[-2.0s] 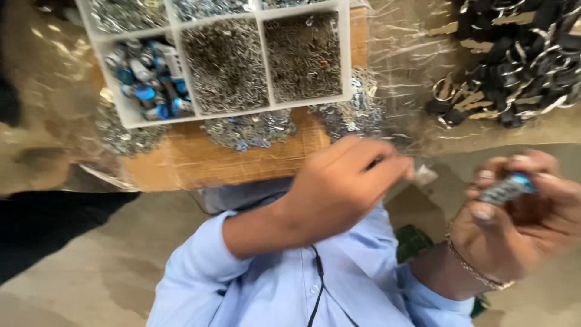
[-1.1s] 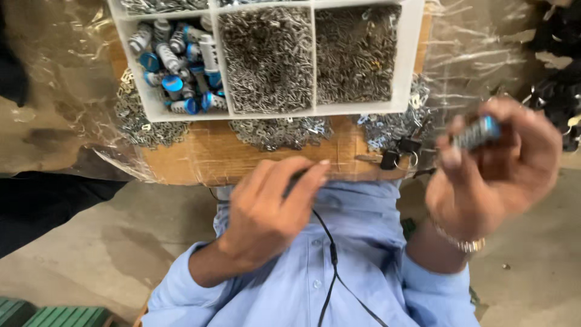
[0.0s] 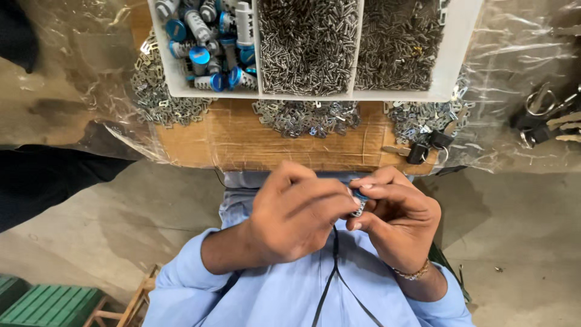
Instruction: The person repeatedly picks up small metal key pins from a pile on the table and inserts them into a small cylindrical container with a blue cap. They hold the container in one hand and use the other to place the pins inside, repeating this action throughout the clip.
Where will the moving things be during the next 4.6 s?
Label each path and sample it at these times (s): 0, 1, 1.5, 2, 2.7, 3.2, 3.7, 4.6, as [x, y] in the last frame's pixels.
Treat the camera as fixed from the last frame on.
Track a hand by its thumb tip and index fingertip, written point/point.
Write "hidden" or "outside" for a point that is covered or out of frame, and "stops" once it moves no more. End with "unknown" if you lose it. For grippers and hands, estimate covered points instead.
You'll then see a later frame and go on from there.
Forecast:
grey lock cylinder with blue cap: [359, 203] [348, 202] [335, 227] [339, 201] [340, 202] [333, 197] [331, 203] [338, 195]
left hand: [341, 203]/[353, 194] [301, 188]/[302, 183] [326, 218]/[321, 199] [266, 163]/[272, 157] [333, 204]/[322, 198] [324, 208]/[311, 197] [316, 201]/[303, 186] [261, 163]/[238, 125]
right hand: [353, 217]/[364, 188] [343, 218]/[356, 184] [329, 235]/[333, 214] [334, 215]/[343, 185] [334, 215]/[343, 186] [328, 216]/[335, 187] [328, 223]/[333, 192] [333, 212]/[339, 182]

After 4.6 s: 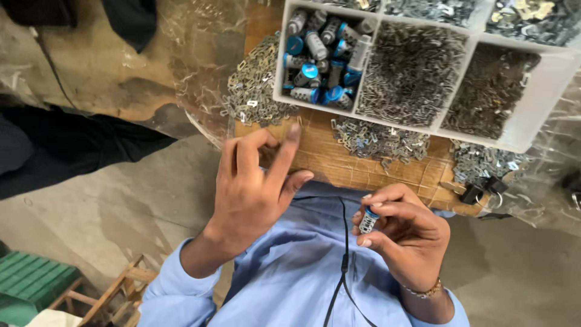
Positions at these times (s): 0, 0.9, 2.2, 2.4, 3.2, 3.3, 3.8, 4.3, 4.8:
grey lock cylinder with blue cap: [369, 220] [367, 213] [364, 228] [353, 228] [356, 242] [383, 229] [371, 219] [370, 221] [367, 250]
left hand: [304, 173]/[294, 135] [290, 172]/[295, 165] [311, 175]/[297, 128] [296, 183]/[309, 173] [349, 230]/[362, 221] [362, 217]/[369, 203] [325, 196]/[329, 192] [354, 229]/[371, 226] [374, 260]/[393, 242]
right hand: [361, 235]/[373, 208] [360, 228]/[375, 198] [358, 243]/[370, 216] [349, 243]/[357, 216] [352, 259]/[362, 230] [376, 241]/[390, 214] [364, 234]/[381, 205] [361, 239]/[377, 211] [364, 268]/[376, 242]

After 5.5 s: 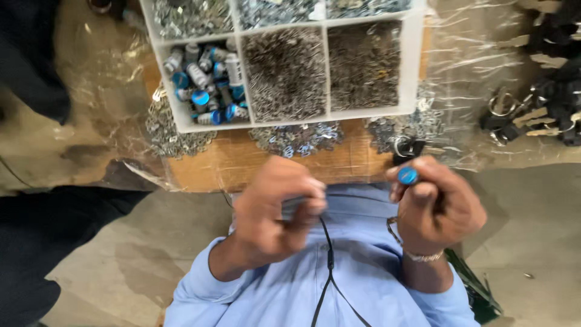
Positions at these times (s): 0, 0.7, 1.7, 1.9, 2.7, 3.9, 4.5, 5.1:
grey lock cylinder with blue cap: [407, 177] [479, 178] [330, 205] hidden hidden hidden hidden hidden
grey lock cylinder with blue cap: hidden hidden hidden hidden [344, 66] [396, 24] [337, 70] [339, 82]
left hand: [333, 200]/[326, 187] [379, 177]/[401, 166] [318, 215]/[314, 204] [297, 289]/[298, 272] [281, 122]/[295, 98] [309, 121]/[285, 63] [306, 88]/[292, 74] [315, 86]/[300, 74]
right hand: [429, 190]/[422, 172] [495, 189]/[487, 175] [342, 199]/[339, 196] [340, 255]/[334, 199] [352, 62]/[338, 39] [417, 15]/outside [335, 86]/[346, 43] [338, 91]/[352, 61]

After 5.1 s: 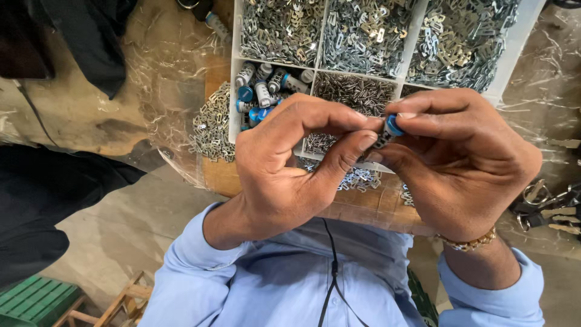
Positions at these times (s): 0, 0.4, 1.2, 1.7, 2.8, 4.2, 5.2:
grey lock cylinder with blue cap: [388, 132] [382, 133] [388, 133] [396, 110] [378, 126] [351, 171] [389, 127]
left hand: [369, 134]/[358, 120] [367, 135]/[350, 129] [371, 139]/[351, 133] [354, 127]/[352, 114] [362, 132]/[353, 123] [360, 191]/[339, 148] [360, 140]/[337, 130]
right hand: [384, 138]/[407, 117] [372, 144]/[394, 125] [375, 136]/[404, 120] [393, 124]/[416, 89] [374, 135]/[392, 114] [356, 171]/[369, 160] [376, 131]/[406, 115]

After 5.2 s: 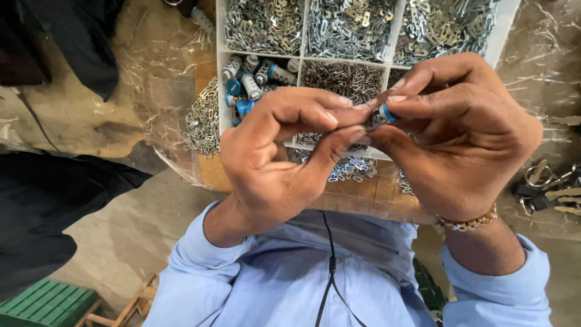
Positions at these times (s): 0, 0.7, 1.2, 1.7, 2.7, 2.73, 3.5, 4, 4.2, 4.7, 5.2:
grey lock cylinder with blue cap: [382, 114] [313, 163] [427, 254] [412, 235] [505, 160] [509, 157] [425, 238] [385, 243] [377, 246] [406, 257] [400, 263]
pair of black-headed keys on a ring: hidden hidden hidden outside [444, 205] stops
loose metal key ring: hidden hidden hidden hidden [308, 174] [308, 174] [318, 183] [299, 214] hidden hidden hidden
left hand: [353, 128]/[328, 119] [321, 145]/[302, 105] [486, 196]/[486, 184] [568, 201]/outside [396, 212]/[418, 190] [391, 213]/[410, 192] [300, 202]/[309, 195] [283, 214]/[290, 214] [227, 203]/[227, 183] [371, 219]/[384, 191] [361, 220]/[373, 198]
right hand: [370, 120]/[399, 100] [329, 171]/[329, 159] [412, 265]/[442, 250] [396, 248]/[423, 233] [477, 159]/[527, 156] [481, 159]/[532, 156] [407, 248]/[441, 236] [371, 252]/[395, 234] [365, 255]/[387, 238] [389, 270]/[419, 251] [385, 275]/[410, 256]

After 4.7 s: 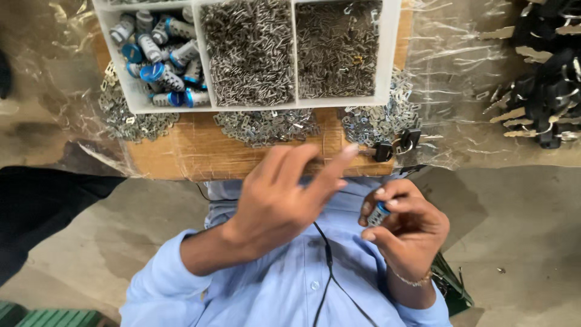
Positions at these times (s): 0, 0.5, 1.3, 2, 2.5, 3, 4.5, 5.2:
grey lock cylinder with blue cap: [378, 214] [372, 221] [313, 236] [338, 203] [338, 202] [333, 226] [303, 207] [310, 202]
left hand: [334, 182]/[339, 150] [327, 186]/[333, 160] [303, 238]/[303, 213] [287, 205]/[296, 199] [313, 207]/[317, 198] [325, 225]/[328, 202] [249, 168]/[228, 136] [236, 181]/[234, 162]
right hand: [363, 231]/[389, 206] [360, 236]/[380, 212] [316, 245]/[317, 216] [332, 218]/[345, 186] [333, 217]/[344, 187] [329, 241]/[336, 211] [304, 223]/[304, 192] [307, 216]/[310, 186]

